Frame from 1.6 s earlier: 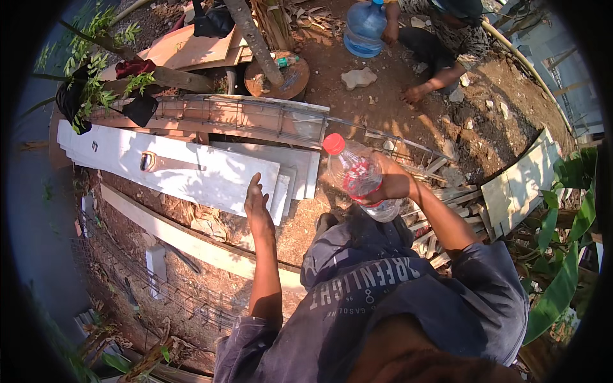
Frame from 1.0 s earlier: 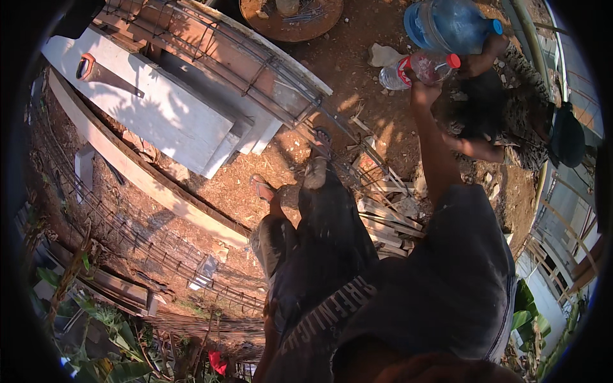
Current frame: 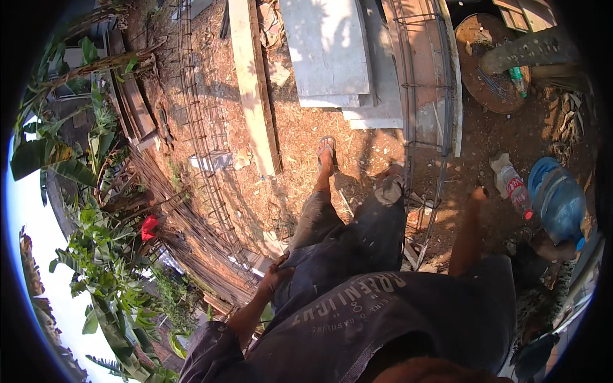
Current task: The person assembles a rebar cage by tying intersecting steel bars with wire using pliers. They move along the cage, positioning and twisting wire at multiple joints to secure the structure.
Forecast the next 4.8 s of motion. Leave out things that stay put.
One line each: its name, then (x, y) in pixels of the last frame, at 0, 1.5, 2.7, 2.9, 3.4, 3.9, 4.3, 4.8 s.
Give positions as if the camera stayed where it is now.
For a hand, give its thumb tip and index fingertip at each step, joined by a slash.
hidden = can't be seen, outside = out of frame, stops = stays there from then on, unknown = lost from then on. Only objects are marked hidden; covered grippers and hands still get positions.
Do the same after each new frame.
left hand: (292, 269)/(289, 257) (242, 212)/(249, 215) (151, 137)/(154, 136) (167, 135)/(168, 133) (145, 112)/(146, 110) (152, 105)/(157, 109) (148, 79)/(148, 80) (141, 73)/(143, 73)
right hand: (480, 182)/(481, 184) (276, 104)/(280, 103) (195, 85)/(200, 84) (185, 72)/(191, 76) (165, 41)/(167, 40) (180, 37)/(183, 37) (169, 21)/(172, 21) (143, 31)/(146, 31)

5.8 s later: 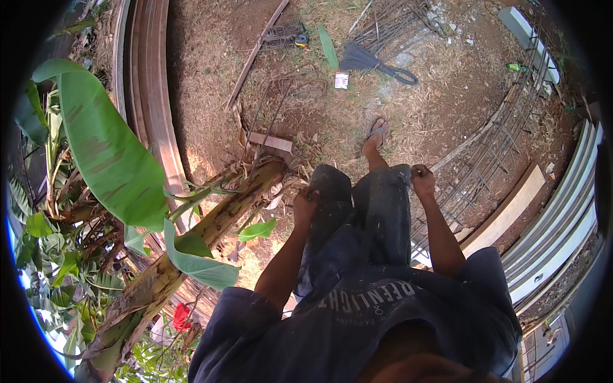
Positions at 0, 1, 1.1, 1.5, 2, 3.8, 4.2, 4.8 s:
small white packet: (342, 80) (342, 80) (342, 80) (345, 76) (341, 80) (294, 57) stops
left hand: (318, 193)/(314, 190) (299, 146)/(293, 143) (297, 145)/(290, 141) (292, 140)/(287, 139) (285, 139)/(281, 138) (285, 129)/(281, 127) (299, 135)/(290, 131) (411, 68)/(403, 52)
right hand: (413, 169)/(412, 170) (340, 76)/(340, 72) (339, 75)/(338, 71) (340, 88)/(346, 82) (333, 92)/(339, 82) (407, 86)/(413, 83) (369, 106)/(371, 106) (458, 100)/(455, 103)

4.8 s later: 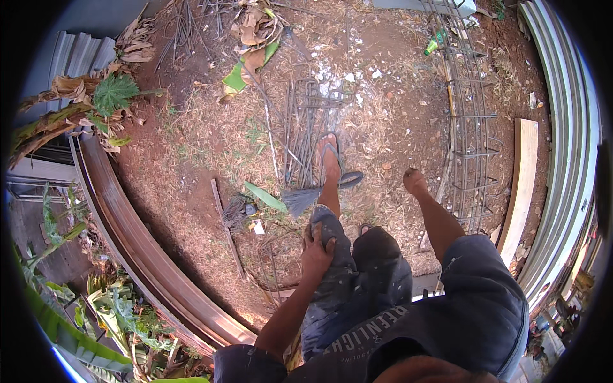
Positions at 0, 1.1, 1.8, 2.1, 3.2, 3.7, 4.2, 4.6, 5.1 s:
long steel pliers: hidden (332, 112) (455, 313) (437, 361) (409, 376) outside outside stops
left hand: (333, 239)/(318, 224) (329, 181)/(324, 178) (442, 320)/(446, 304) (429, 363)/(435, 353) (406, 377)/(405, 374) outside outside outside outside
right hand: (407, 174)/(406, 175) (340, 112)/(342, 111) (460, 326)/(456, 317) (433, 371)/(432, 365) outside outside outside outside outside

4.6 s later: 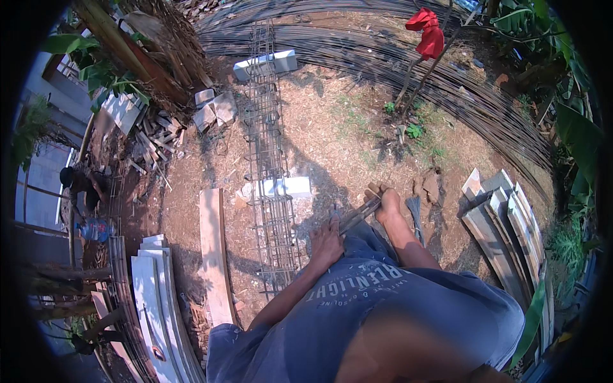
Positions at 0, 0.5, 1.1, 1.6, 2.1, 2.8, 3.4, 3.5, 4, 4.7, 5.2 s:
long steel pliers: (356, 216) (331, 154) (343, 69) (331, 23) (317, 7) hidden hidden hidden outside outside outside
left hand: (343, 239)/(336, 223) (309, 147)/(312, 133) (321, 59)/(325, 54) (313, 14)/(314, 12) outside outside outside outside outside outside outside
right hand: (382, 180)/(374, 177) (335, 111)/(333, 111) (335, 53)/(337, 57) (324, 11)/(324, 12) outside outside outside outside outside outside outside

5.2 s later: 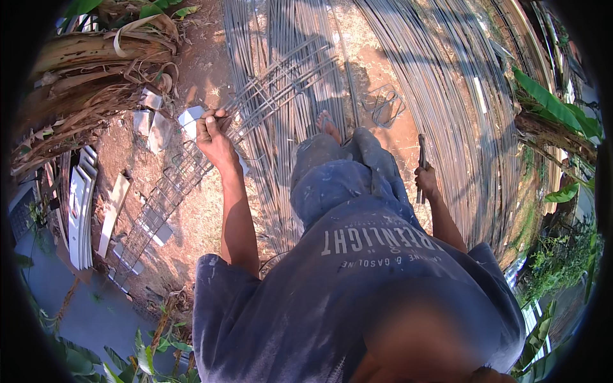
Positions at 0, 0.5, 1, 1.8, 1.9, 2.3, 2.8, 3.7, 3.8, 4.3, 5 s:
long steel pliers: (421, 163) (405, 143) (410, 116) (343, 90) stops
thin piece of tie wire: (218, 117) (299, 178) (303, 146) (322, 103) (301, 94) (286, 83) (281, 84) (284, 85) (283, 86) (286, 85) (293, 85)
left hand: (209, 117)/(216, 112) (279, 175)/(285, 173) (301, 139)/(308, 140) (323, 105)/(322, 105) (299, 99)/(301, 98) (284, 85)/(283, 80) (279, 87)/(278, 85) (283, 87)/(283, 85) (283, 88)/(282, 85) (286, 86)/(284, 83) (294, 84)/(287, 89)
right hand: (418, 170)/(417, 167) (402, 154)/(403, 150) (404, 127)/(408, 122) (346, 108)/(345, 105) (358, 108)/(358, 106) (369, 108)/(370, 108) (369, 106)/(369, 105) (372, 107)/(372, 105) (371, 107)/(372, 105) (374, 109)/(374, 108) (363, 104)/(363, 100)

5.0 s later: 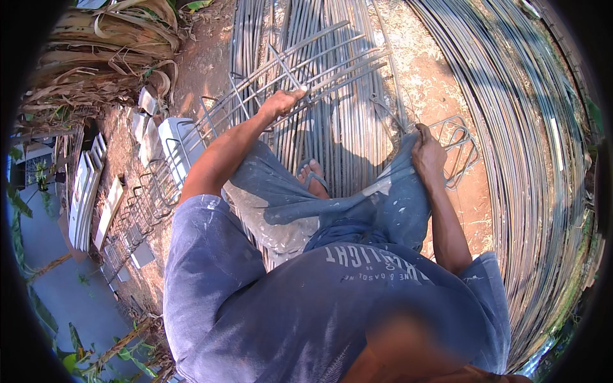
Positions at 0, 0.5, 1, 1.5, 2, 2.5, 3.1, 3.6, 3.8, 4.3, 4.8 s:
left hand: (304, 90)/(296, 102) (308, 94)/(299, 102) (302, 87)/(305, 98) (307, 101)/(305, 104) (305, 106)/(299, 101) (308, 104)/(299, 89) (302, 90)/(305, 85) (301, 91)/(303, 87) (308, 98)/(311, 91) (309, 101)/(312, 84) (307, 101)/(308, 88)
right hand: (420, 137)/(420, 129) (340, 109)/(338, 99) (318, 96)/(314, 93) (316, 103)/(312, 100) (308, 103)/(315, 105) (310, 101)/(316, 105) (311, 102)/(318, 108) (313, 101)/(319, 105) (316, 105)/(320, 106) (313, 90)/(319, 91) (337, 107)/(341, 119)

